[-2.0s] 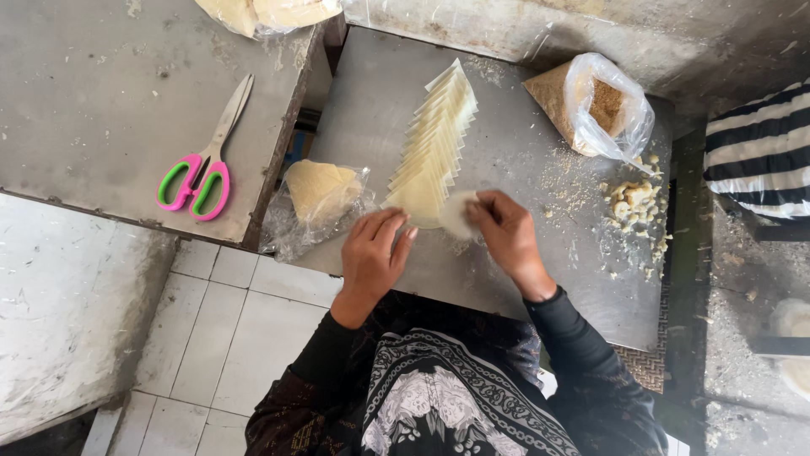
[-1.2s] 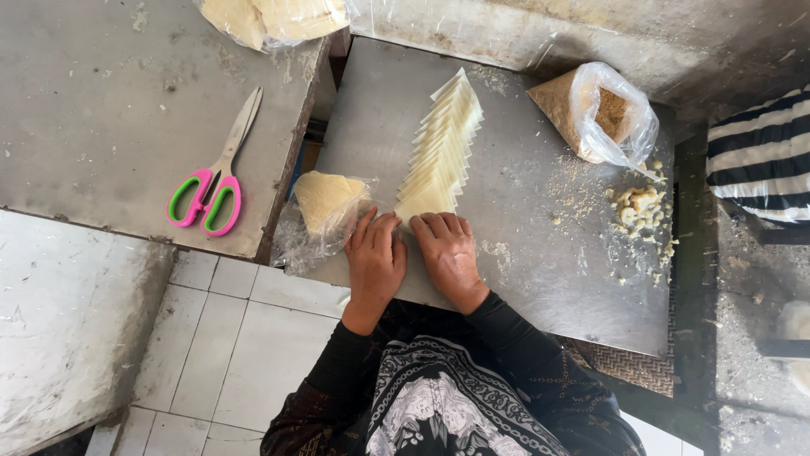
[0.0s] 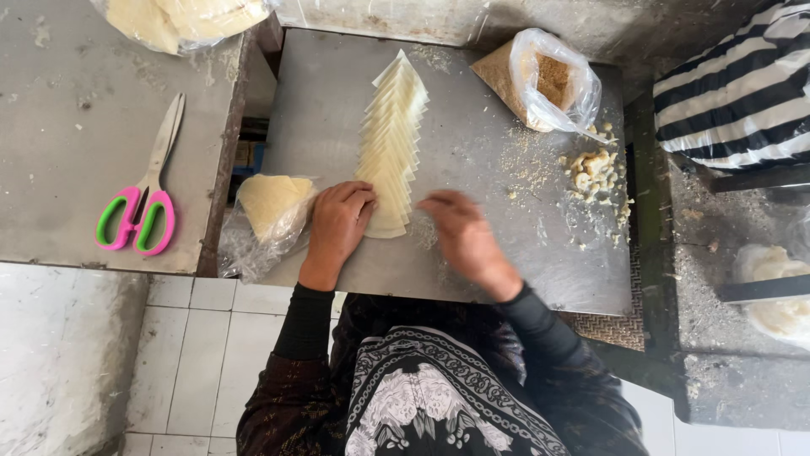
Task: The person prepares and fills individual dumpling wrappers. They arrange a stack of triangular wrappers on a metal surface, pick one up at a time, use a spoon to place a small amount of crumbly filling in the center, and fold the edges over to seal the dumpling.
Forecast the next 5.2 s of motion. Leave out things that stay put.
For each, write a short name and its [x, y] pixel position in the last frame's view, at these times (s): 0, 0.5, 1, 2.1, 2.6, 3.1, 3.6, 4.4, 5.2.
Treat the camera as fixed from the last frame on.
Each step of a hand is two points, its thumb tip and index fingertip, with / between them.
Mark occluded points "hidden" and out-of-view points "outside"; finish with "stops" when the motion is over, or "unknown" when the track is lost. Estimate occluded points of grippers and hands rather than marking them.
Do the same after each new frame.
right hand: [444, 216]/[423, 205] [611, 202]/[595, 164] [617, 197]/[592, 177] [620, 195]/[598, 178] [623, 196]/[603, 174] [624, 202]/[601, 193] [626, 196]/[602, 168] [629, 198]/[610, 185] [408, 204]/[381, 189]

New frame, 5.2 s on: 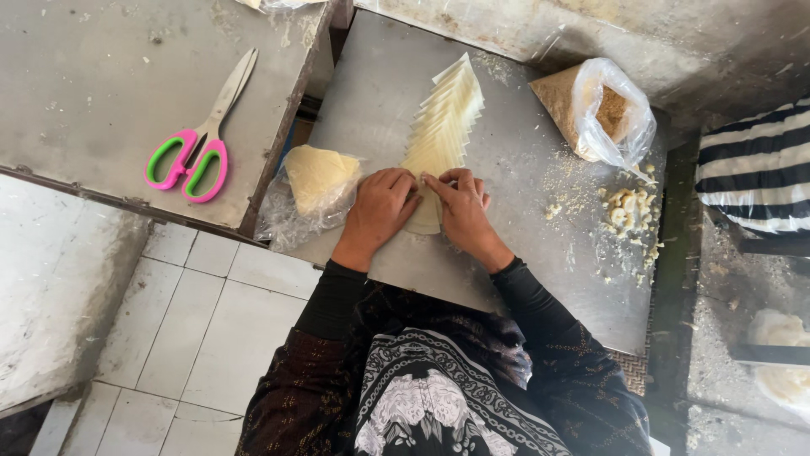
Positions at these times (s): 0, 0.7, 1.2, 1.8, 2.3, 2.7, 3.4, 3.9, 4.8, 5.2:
left hand: [419, 198]/[410, 187] [419, 199]/[409, 188] [418, 200]/[409, 182] [425, 157]/[423, 124] [418, 148]/[427, 119] [415, 151]/[426, 128] stops
right hand: [447, 199]/[424, 179] [462, 185]/[443, 155] [456, 198]/[420, 182] [466, 191]/[426, 172] [472, 171]/[432, 149] [473, 148]/[441, 126] [469, 157]/[437, 142] [477, 154]/[445, 140] [483, 148]/[450, 113] [469, 151]/[439, 134]

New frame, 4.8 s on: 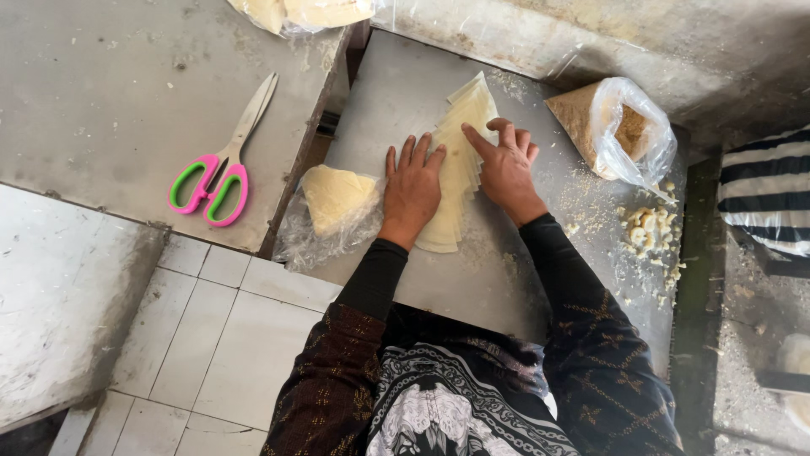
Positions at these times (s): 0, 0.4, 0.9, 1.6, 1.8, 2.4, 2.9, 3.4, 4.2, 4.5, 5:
left hand: [431, 167]/[441, 148] [432, 166]/[441, 145] [436, 156]/[435, 155] [448, 134]/[447, 120] [446, 133]/[445, 121] [447, 134]/[446, 122] [449, 133]/[448, 110] [447, 135]/[448, 116] [448, 135]/[450, 121] [446, 134]/[449, 119] [447, 136]/[448, 126]
right hand: [497, 164]/[464, 130] [482, 168]/[452, 151] [492, 142]/[459, 127] [503, 125]/[466, 108] [510, 129]/[472, 114] [502, 161]/[474, 160] [486, 145]/[459, 124] [497, 128]/[470, 107] [488, 125]/[466, 107] [494, 112]/[475, 91] [642, 189]/[588, 182]

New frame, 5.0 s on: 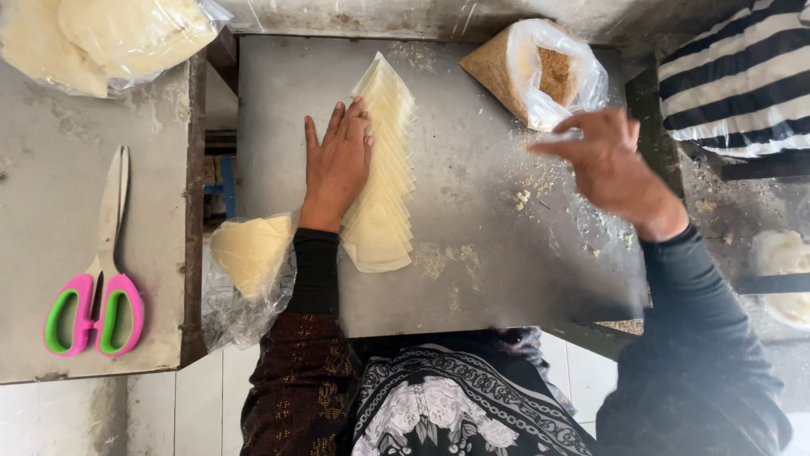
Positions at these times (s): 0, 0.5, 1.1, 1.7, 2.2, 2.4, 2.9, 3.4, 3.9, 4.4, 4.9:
right hand: [585, 150]/[529, 155] [570, 215]/[529, 202] [556, 232]/[518, 213] [641, 157]/[614, 129] [649, 174]/[625, 144] [649, 179]/[627, 154] [662, 187]/[613, 164] [645, 188]/[603, 171] [649, 203]/[609, 179] [648, 202]/[615, 177] [638, 206]/[619, 186]

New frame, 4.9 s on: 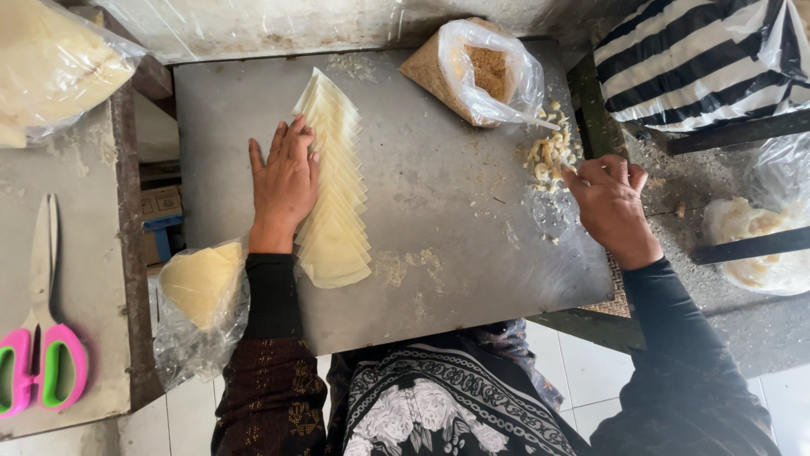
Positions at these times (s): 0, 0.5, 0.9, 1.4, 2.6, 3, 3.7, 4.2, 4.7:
right hand: [584, 191]/[563, 174] [498, 168]/[469, 162] [358, 129]/[312, 118] [351, 117]/[317, 101] [344, 88]/[304, 86] [338, 79]/[305, 71] [335, 82]/[304, 74] [386, 73]/[351, 60] [569, 160]/[553, 156]

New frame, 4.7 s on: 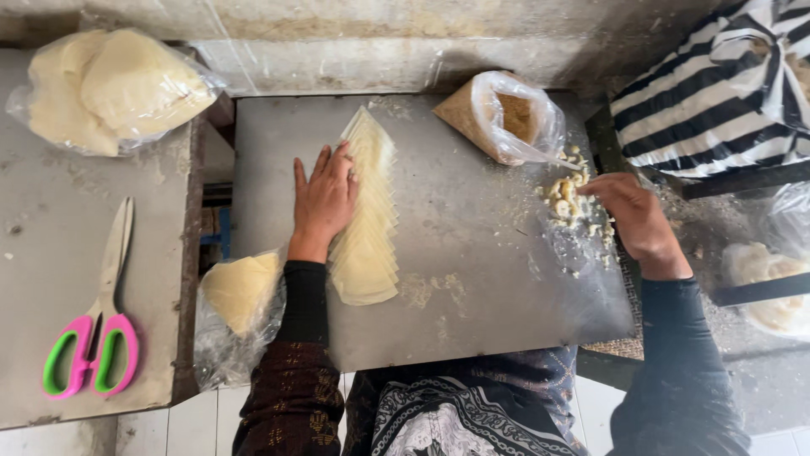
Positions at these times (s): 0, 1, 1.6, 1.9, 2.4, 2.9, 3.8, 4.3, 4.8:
left hand: [354, 177]/[349, 164] [352, 181]/[345, 168] [351, 181]/[346, 171] [351, 182]/[345, 170] [352, 181]/[347, 170] [351, 183]/[345, 172] [351, 180]/[345, 169] [344, 180]/[338, 163] [348, 220]/[343, 207]
right hand: [598, 194]/[583, 190] [621, 162]/[592, 162] [633, 166]/[592, 168] [636, 167]/[593, 169] [610, 164]/[592, 163] [617, 164]/[592, 166] [614, 168]/[598, 164] [618, 173]/[623, 163] [551, 191]/[561, 158]

